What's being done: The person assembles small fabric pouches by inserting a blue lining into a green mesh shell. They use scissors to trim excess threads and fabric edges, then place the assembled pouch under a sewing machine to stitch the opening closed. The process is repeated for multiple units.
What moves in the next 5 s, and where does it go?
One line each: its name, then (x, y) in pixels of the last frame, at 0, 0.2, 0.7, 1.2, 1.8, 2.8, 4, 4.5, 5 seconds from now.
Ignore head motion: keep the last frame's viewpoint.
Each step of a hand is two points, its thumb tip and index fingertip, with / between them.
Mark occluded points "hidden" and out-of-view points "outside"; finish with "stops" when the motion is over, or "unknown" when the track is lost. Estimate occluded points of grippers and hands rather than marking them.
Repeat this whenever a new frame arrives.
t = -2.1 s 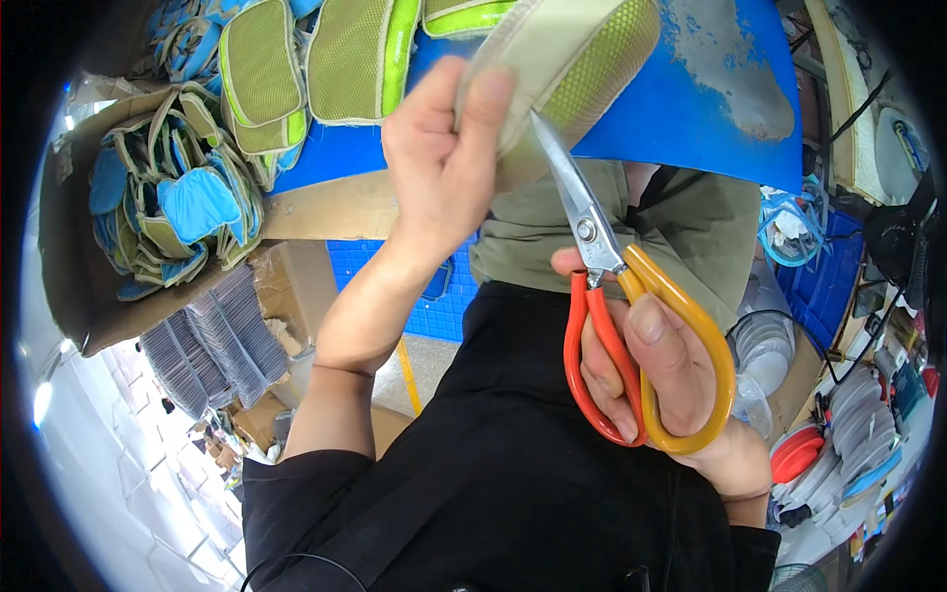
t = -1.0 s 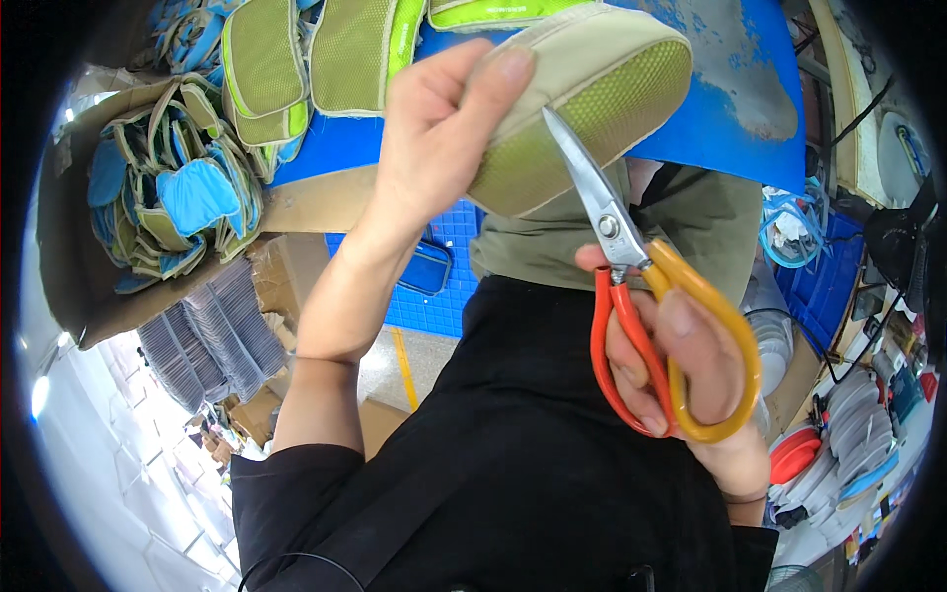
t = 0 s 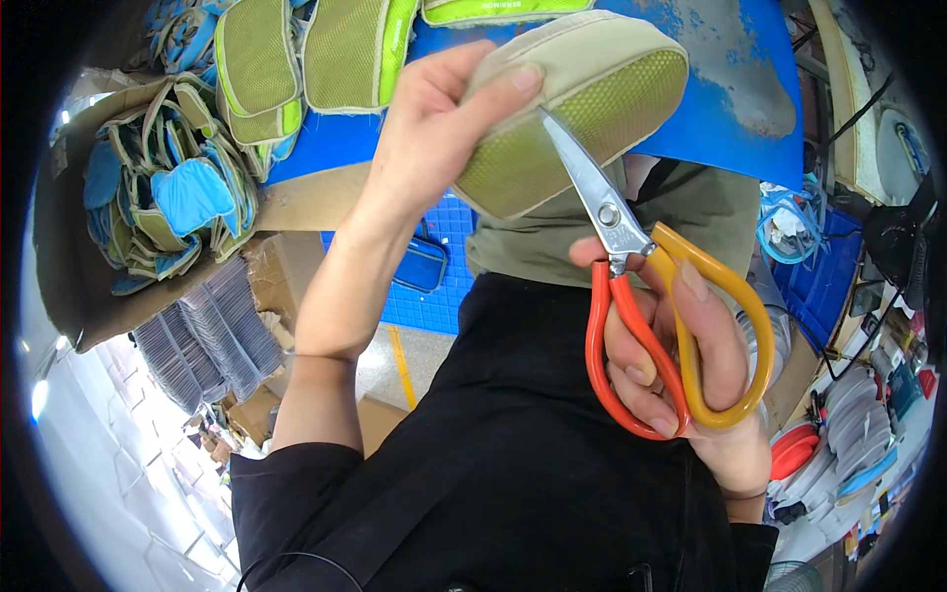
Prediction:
green mesh pouch with blue lining: (571, 108) (572, 116) (570, 117) (572, 115) (573, 110) (572, 104) (567, 90) (577, 93) (572, 86)
scissors with red and yellow handles: (638, 272) (631, 280) (633, 281) (633, 277) (640, 282) (632, 281) (634, 281) (605, 283) (627, 288)
left hand: (532, 81)/(550, 70) (531, 83)/(547, 77) (530, 77)/(545, 86) (531, 73)/(546, 83) (531, 67)/(548, 81) (527, 69)/(537, 89) (524, 67)/(534, 80) (525, 56)/(545, 60) (525, 59)/(537, 58)
right hand: (695, 252)/(579, 260) (680, 259)/(576, 269) (683, 268)/(576, 272) (690, 264)/(579, 263) (695, 268)/(587, 265) (675, 278)/(582, 261) (702, 266)/(574, 258) (620, 303)/(566, 249) (670, 292)/(578, 266)

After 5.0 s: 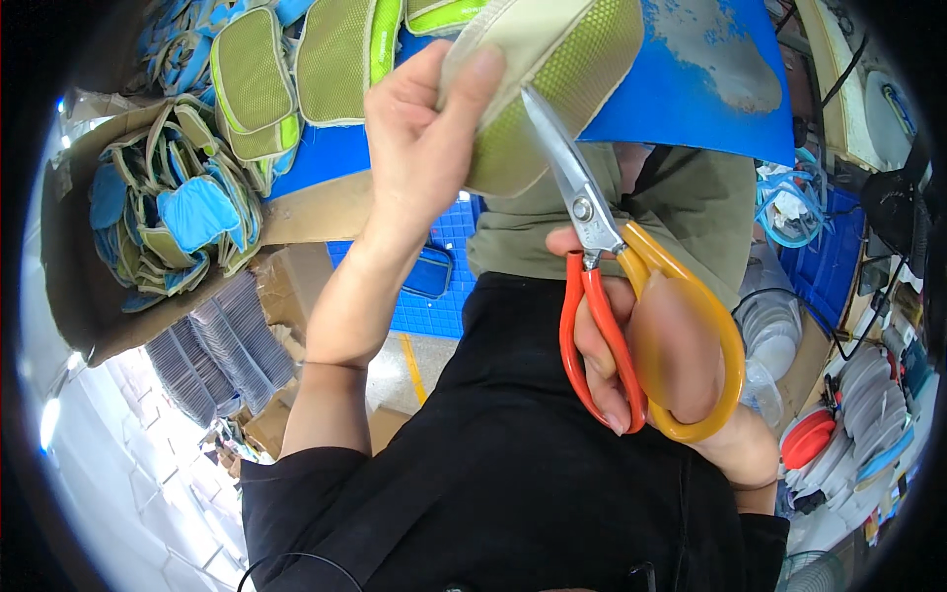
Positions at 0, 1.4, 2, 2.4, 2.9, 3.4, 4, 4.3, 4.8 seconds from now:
green mesh pouch with blue lining: (545, 77) (551, 68) (550, 64) (552, 55) (562, 60) (565, 89) (563, 100) (563, 104) (568, 131)
scissors with red and yellow handles: (610, 266) (605, 279) (607, 265) (610, 264) (614, 256) (605, 255) (633, 273) (634, 255) (658, 260)
left hand: (496, 56)/(510, 54) (490, 64)/(500, 62) (499, 67)/(500, 70) (513, 74)/(504, 77) (515, 64)/(516, 66) (515, 50)/(534, 50) (520, 62)/(543, 70) (528, 77)/(549, 74) (536, 140)/(556, 93)
right hand: (651, 264)/(562, 250) (640, 289)/(556, 264) (649, 264)/(556, 249) (661, 248)/(549, 243) (617, 265)/(561, 239) (611, 289)/(576, 230) (696, 265)/(588, 261) (694, 240)/(585, 244) (717, 238)/(613, 245)

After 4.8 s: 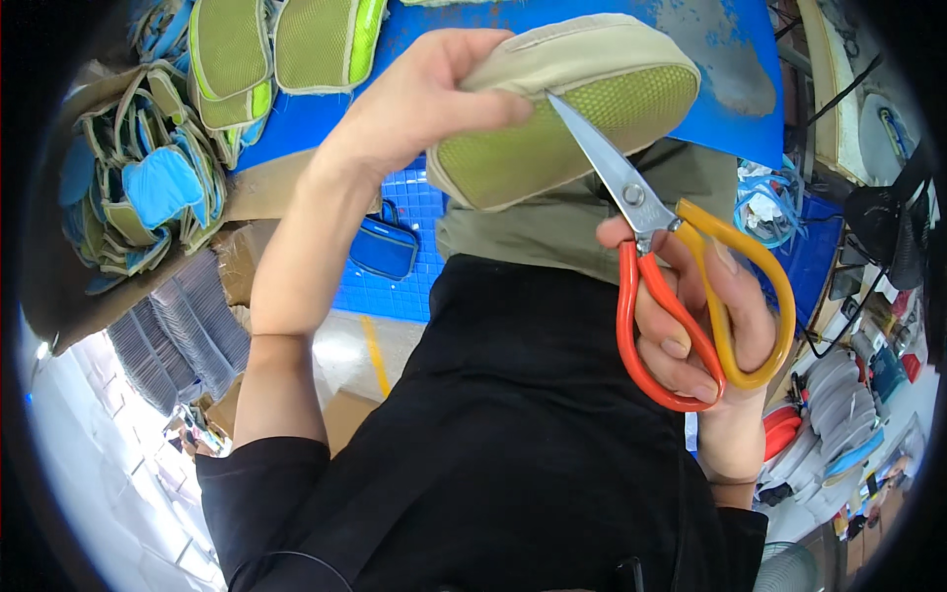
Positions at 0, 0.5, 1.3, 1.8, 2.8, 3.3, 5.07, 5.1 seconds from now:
green mesh pouch with blue lining: (562, 111) (559, 136) (563, 143) (568, 191) (575, 178) stops
scissors with red and yellow handles: (664, 249) (663, 240) (705, 75) (696, 68) (720, 88) (721, 239) (646, 254) (644, 253)
left hand: (530, 117)/(552, 71) (536, 139)/(561, 97) (561, 156)/(550, 137) (584, 152)/(588, 164) (596, 138)/(590, 141) (586, 120)/(581, 136) (575, 139)/(574, 135) (573, 140)/(572, 135)
right hand: (716, 232)/(606, 231) (728, 224)/(613, 226) (726, 107)/(737, 57) (622, 154)/(618, 169) (739, 130)/(745, 84) (756, 267)/(696, 194) (671, 251)/(620, 262) (666, 251)/(623, 274)

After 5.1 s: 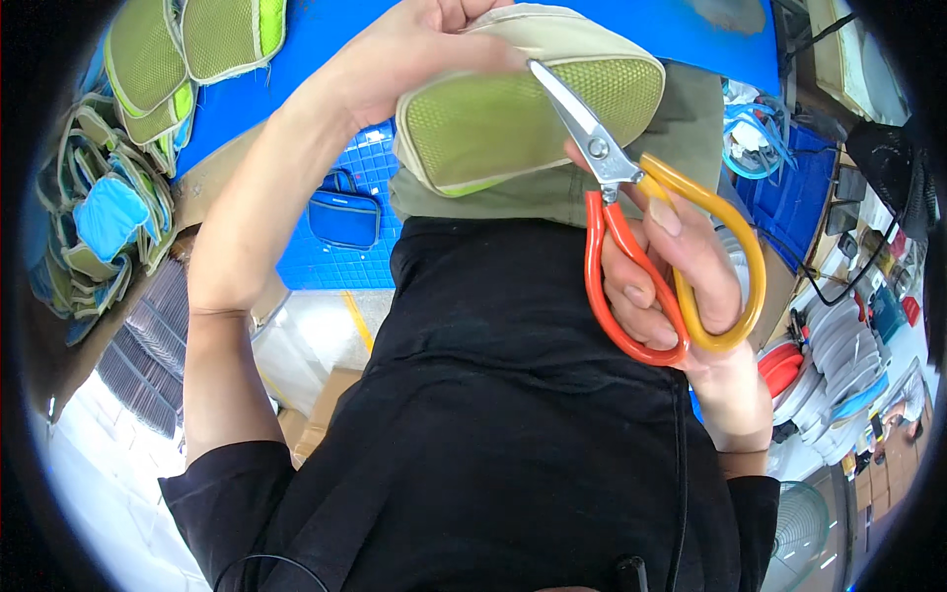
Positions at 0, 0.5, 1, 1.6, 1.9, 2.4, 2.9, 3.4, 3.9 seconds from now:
green mesh pouch with blue lining: (528, 104) (528, 102) (528, 100) (534, 108) (547, 95) (540, 74) (524, 62) (538, 15) (535, 75)
scissors with red and yellow handles: (630, 195) (642, 203) (653, 210) outside stops
left hand: (522, 63)/(521, 58) (522, 66)/(519, 58) (510, 75)/(515, 58) (526, 97)/(553, 71) (478, 71)/(459, 58) (441, 23)/(417, 19) outside/(345, 21) (303, 15)/(277, 70) (214, 46)/outside
right hand: (659, 189)/(603, 222) (681, 203)/(584, 171) (676, 235)/(608, 186) (617, 66)/(602, 13) (606, 71)/(634, 79) (656, 79)/(684, 81) (653, 109)/(706, 133) (763, 117)/(761, 94) (646, 169)/(684, 144)

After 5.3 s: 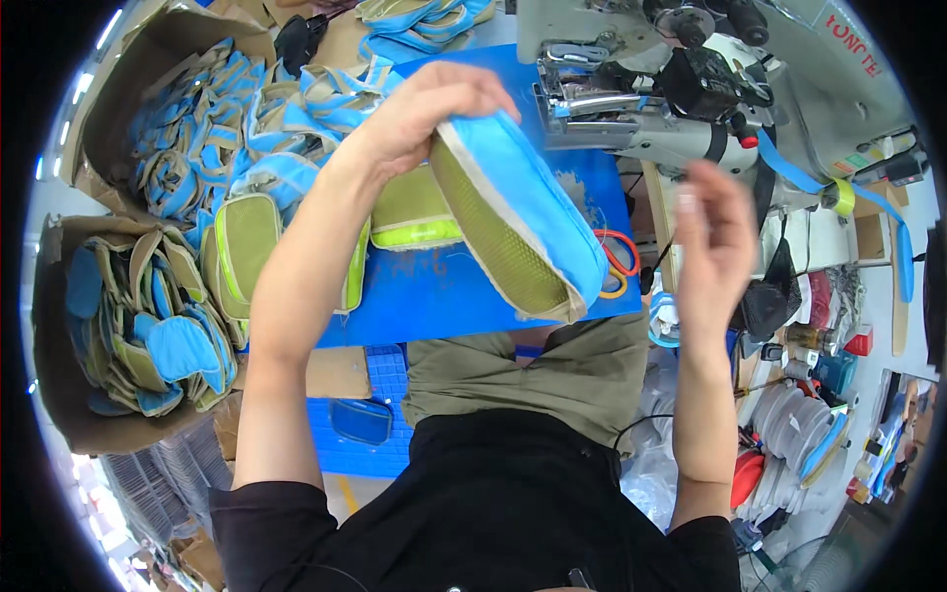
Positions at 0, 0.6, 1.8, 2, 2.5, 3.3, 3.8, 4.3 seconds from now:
green mesh pouch with blue lining: (518, 215) (522, 188) (529, 176) (538, 160) (533, 143) (533, 166) stops
left hand: (495, 110)/(509, 121) (514, 71)/(535, 56) (529, 51)/(550, 17) (476, 85)/(465, 78) (575, 244)/(552, 240) (541, 104)/(539, 112) (549, 112)/(529, 113) (555, 119)/(535, 114)
right hand: (679, 194)/(694, 170) (759, 138)/(759, 142) unknown

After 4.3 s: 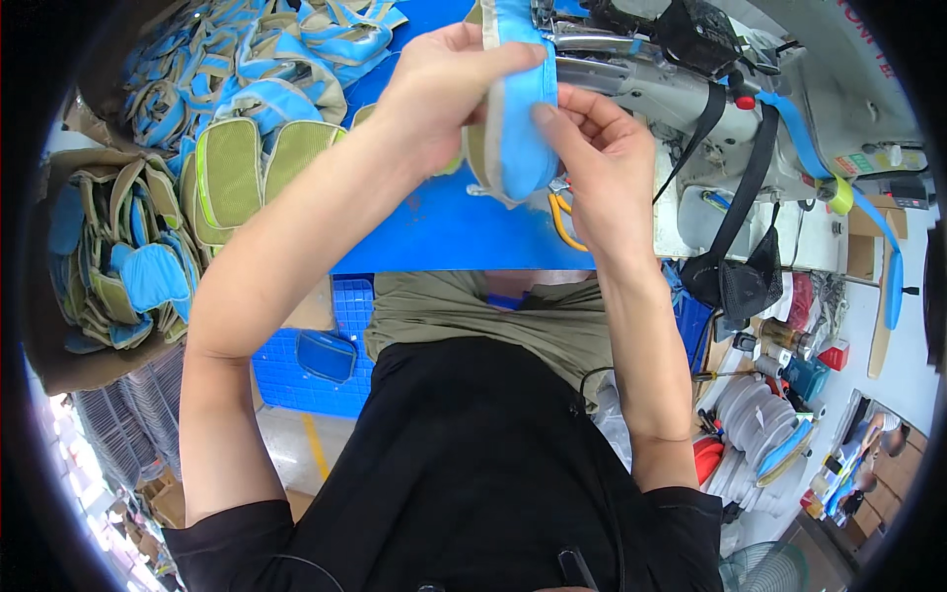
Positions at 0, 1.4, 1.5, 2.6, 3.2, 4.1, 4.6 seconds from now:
green mesh pouch with blue lining: (512, 98) (518, 76) (517, 74) (513, 45) (509, 59) (421, 144) (425, 180)
scissors with red and yellow handles: (562, 210) (562, 210) (562, 210) (562, 210) (560, 195) (499, 207) (536, 193)
left hand: (543, 51)/(525, 47) (553, 65)/(538, 48) (551, 64)/(536, 47) (509, 132)/(509, 121) (496, 58)/(488, 65) (424, 155)/(418, 164) (444, 193)/(435, 192)
right hand: (541, 110)/(538, 95) (564, 104)/(548, 83) (562, 102)/(546, 81) unknown

